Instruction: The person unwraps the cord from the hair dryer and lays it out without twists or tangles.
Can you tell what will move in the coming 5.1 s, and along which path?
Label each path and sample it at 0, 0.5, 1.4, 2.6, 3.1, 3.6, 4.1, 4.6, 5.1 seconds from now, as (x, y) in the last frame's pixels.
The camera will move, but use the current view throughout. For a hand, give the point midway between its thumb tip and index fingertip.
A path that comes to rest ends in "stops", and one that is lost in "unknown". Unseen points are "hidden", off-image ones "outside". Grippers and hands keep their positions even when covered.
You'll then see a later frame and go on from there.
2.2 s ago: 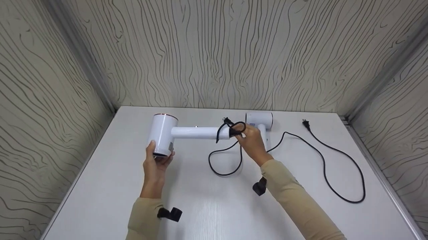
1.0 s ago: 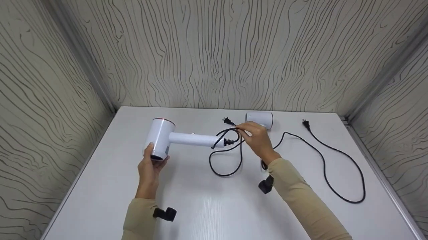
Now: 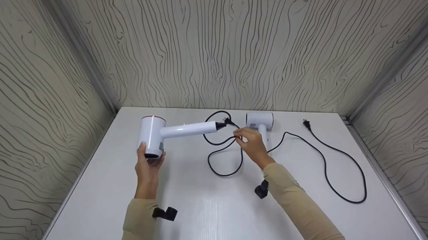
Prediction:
white hair dryer: (165, 133) (166, 132) (165, 131) (164, 134) (169, 139) (163, 142) (159, 144) (156, 147) (152, 150)
left hand: (151, 149) (152, 148) (151, 148) (151, 149) (154, 150) (147, 152) (144, 154) (141, 155) (137, 160)
right hand: (240, 141) (239, 147) (233, 155) (228, 153) (234, 147) (239, 143) (245, 140) (249, 136) (245, 137)

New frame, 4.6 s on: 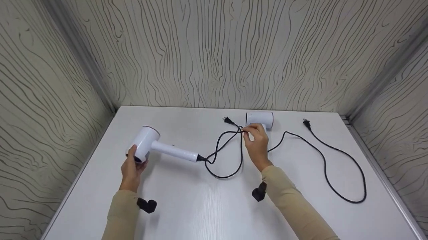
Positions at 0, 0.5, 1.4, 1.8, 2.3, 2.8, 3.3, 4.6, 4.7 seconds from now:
white hair dryer: (155, 146) (151, 149) (150, 155) stops
left hand: (141, 155) (136, 160) (137, 167) (137, 166) (135, 165) (131, 167) (134, 172) (173, 166) (175, 165)
right hand: (248, 136) (244, 136) (235, 143) (233, 146) (232, 147) (231, 149) (232, 149) (230, 152) (229, 152)

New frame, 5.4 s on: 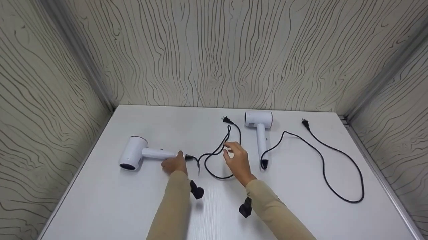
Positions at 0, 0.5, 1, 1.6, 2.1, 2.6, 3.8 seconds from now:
white hair dryer: (146, 153) (146, 152) (146, 149) (150, 140) (151, 135) (154, 131) (157, 126)
left hand: (179, 162) (180, 162) (179, 162) (178, 159) (176, 159) (170, 158) (157, 155)
right hand: (229, 153) (229, 154) (226, 154) (222, 155) (220, 157) (215, 161) (204, 175)

